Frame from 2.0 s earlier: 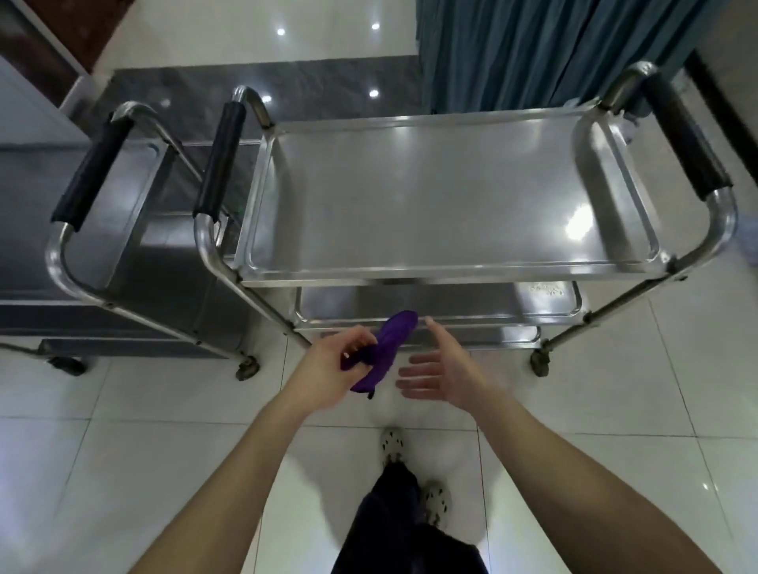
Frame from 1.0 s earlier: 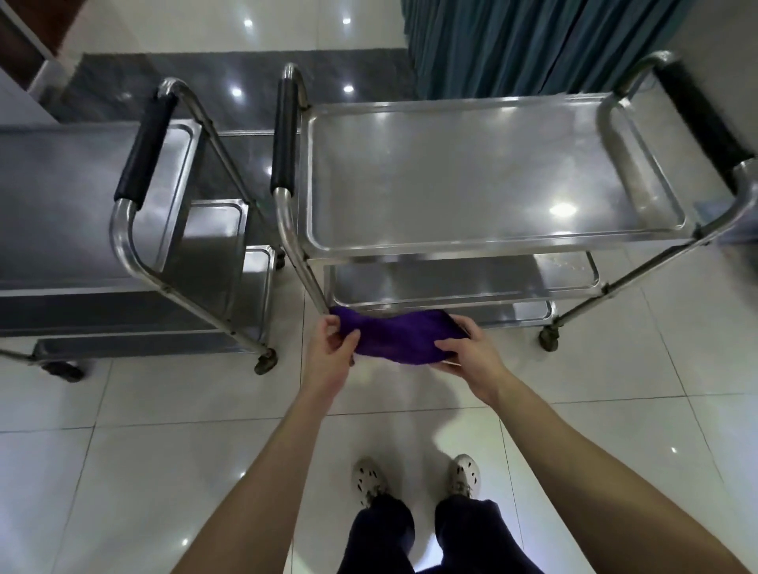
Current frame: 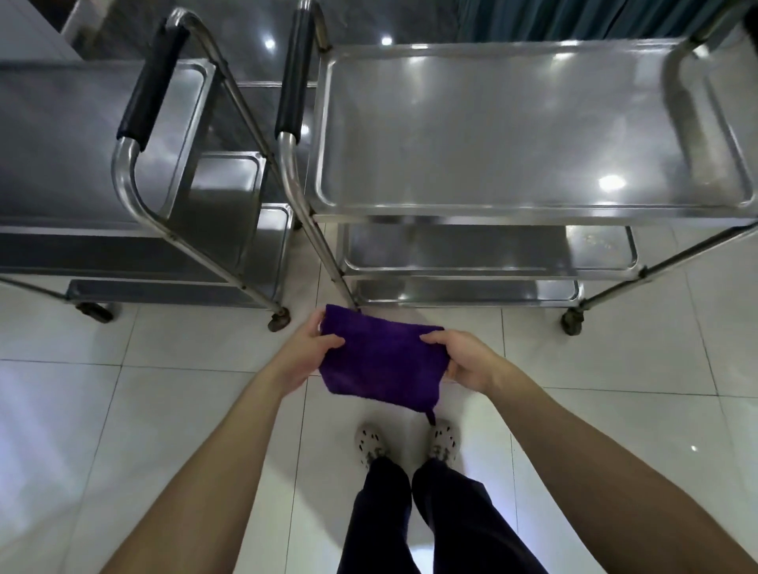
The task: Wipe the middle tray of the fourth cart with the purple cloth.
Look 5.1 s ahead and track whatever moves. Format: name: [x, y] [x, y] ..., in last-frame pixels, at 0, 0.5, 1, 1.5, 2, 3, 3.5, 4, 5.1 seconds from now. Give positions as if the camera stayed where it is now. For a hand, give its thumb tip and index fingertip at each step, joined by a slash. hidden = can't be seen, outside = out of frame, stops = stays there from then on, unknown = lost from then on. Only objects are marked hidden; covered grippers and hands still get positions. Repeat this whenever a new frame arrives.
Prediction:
purple cloth: [383, 361] [403, 295] [412, 327] [411, 263] [405, 241] [390, 230] [364, 256] [465, 253] [461, 262]
left hand: [341, 341]/[347, 313] [348, 286]/[348, 263] [371, 307]/[374, 307] [383, 255]/[387, 245] [334, 242]/[331, 249] [314, 261]/[317, 276] [314, 260]/[319, 269] stops
right hand: [422, 340]/[413, 336] [478, 294]/[443, 266] [452, 303]/[448, 299] [441, 264]/[443, 250] [433, 243]/[454, 227] [361, 235]/[369, 212] [340, 270]/[341, 247] [440, 256]/[446, 235] [441, 270]/[442, 245]

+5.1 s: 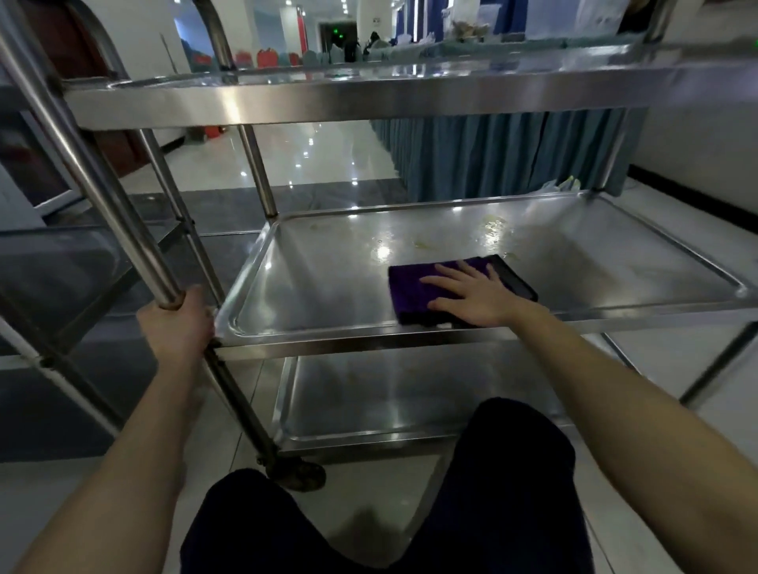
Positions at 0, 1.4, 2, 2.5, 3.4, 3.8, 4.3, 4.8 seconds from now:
purple cloth: [458, 290] [472, 286] [460, 288] [475, 290] [551, 269] [516, 263] [572, 268] [627, 268]
left hand: [198, 293]/[206, 309] [201, 292]/[210, 309] [195, 276]/[200, 304] [393, 277]/[380, 276] [435, 274]/[411, 255] [428, 275]/[410, 258] [437, 275]/[418, 257] [435, 276]/[414, 259]
right hand: [428, 300]/[424, 279] [424, 282]/[440, 265] [414, 296]/[423, 272] [427, 299]/[440, 272] [498, 273]/[508, 252] [482, 268]/[480, 249] [528, 269]/[532, 252] [597, 273]/[586, 254]

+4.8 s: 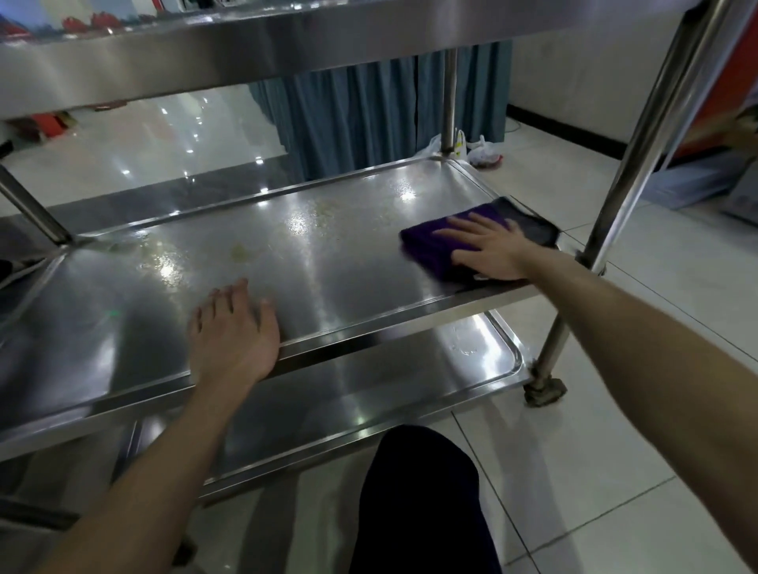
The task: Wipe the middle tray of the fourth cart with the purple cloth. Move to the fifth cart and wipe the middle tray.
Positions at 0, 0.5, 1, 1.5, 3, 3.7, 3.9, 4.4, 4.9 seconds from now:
purple cloth: [477, 240] [337, 265] [513, 243] [363, 280] [175, 362] [426, 432] [570, 465] outside hidden
left hand: [259, 302]/[238, 282] [258, 299]/[227, 273] [260, 300]/[227, 288] [201, 303]/[188, 280] [52, 349]/[44, 330] [312, 408]/[316, 418] [511, 442]/[517, 452] [754, 514]/[718, 508] unknown
right hand: [448, 253]/[439, 230] [292, 286]/[298, 259] [479, 247]/[479, 227] [317, 300]/[324, 265] [153, 419]/[138, 358] [411, 431]/[428, 392] [574, 446]/[579, 426] outside/[676, 550] unknown

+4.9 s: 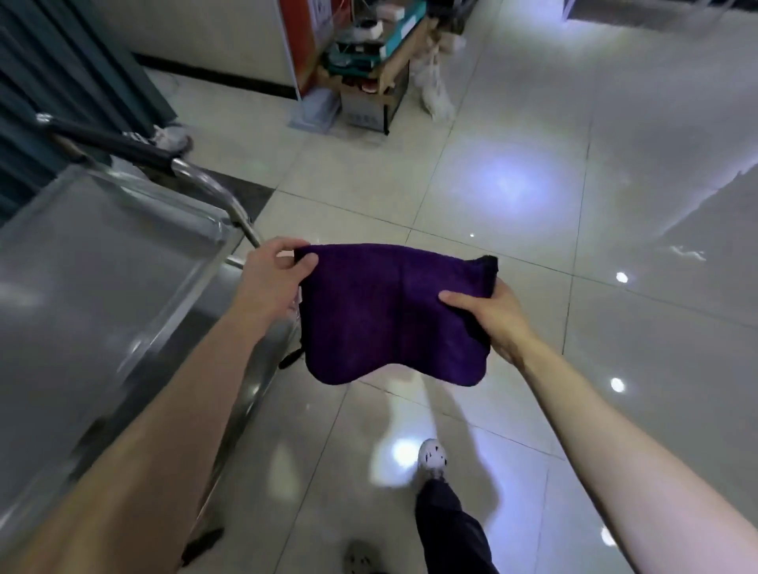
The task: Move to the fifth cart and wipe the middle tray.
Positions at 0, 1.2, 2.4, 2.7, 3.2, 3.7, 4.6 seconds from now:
purple cloth: [394, 310] [381, 3] [116, 21] [59, 48] outside outside outside
left hand: [312, 257]/[311, 248] [276, 2]/[287, 21] [45, 23]/[44, 33] [14, 58]/[4, 55] outside outside [18, 192]/[20, 195]
right hand: [441, 296]/[457, 282] outside outside [65, 26]/[67, 23] outside outside outside

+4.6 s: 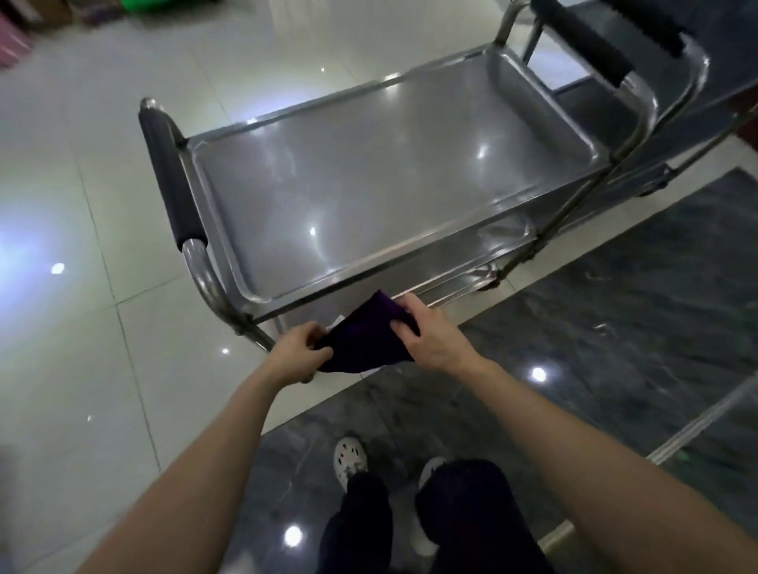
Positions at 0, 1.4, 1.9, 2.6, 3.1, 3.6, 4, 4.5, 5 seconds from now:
purple cloth: [367, 336] [342, 314] [299, 263] [306, 318] [383, 279] [357, 251] [310, 307] [407, 251] [307, 280]
left hand: [329, 355]/[329, 347] [271, 327]/[276, 344] [267, 337]/[271, 352] stops
right hand: [395, 320]/[394, 316] [330, 337]/[323, 310] [282, 283]/[278, 259] [294, 338]/[284, 318] [366, 290]/[368, 268] [329, 264]/[340, 238] [298, 324]/[288, 305] [388, 258]/[392, 238] [290, 299]/[286, 275]

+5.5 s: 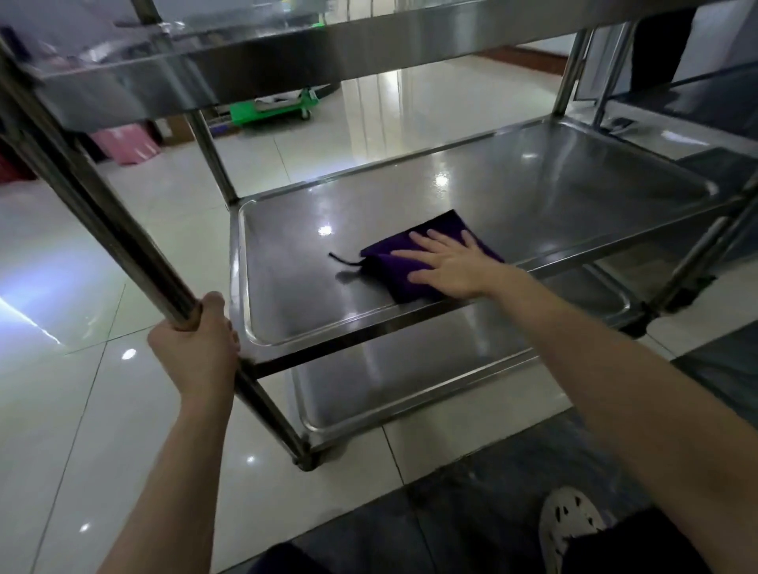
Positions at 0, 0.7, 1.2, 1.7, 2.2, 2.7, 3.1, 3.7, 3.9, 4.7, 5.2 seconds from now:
purple cloth: [426, 258] [316, 250] [347, 287] [518, 232] [509, 232] [445, 207] [521, 177] [594, 209] [615, 188] [531, 198] [639, 191]
left hand: [218, 296]/[221, 322] [217, 297]/[221, 328] [213, 292]/[216, 325] [254, 308]/[226, 325] [423, 228]/[398, 232] [431, 230]/[397, 235] [425, 235]/[392, 239] [508, 217]/[471, 214] [513, 220]/[471, 213] [498, 219]/[473, 213] [499, 229]/[479, 218]
right hand: [410, 272]/[398, 248] [282, 267]/[289, 242] [330, 306]/[316, 281] [483, 247]/[482, 217] [483, 251]/[468, 223] [421, 222]/[411, 203] [501, 183]/[492, 169] [572, 221]/[553, 201] [593, 197]/[578, 179] [513, 207]/[495, 194] [621, 198]/[603, 184]

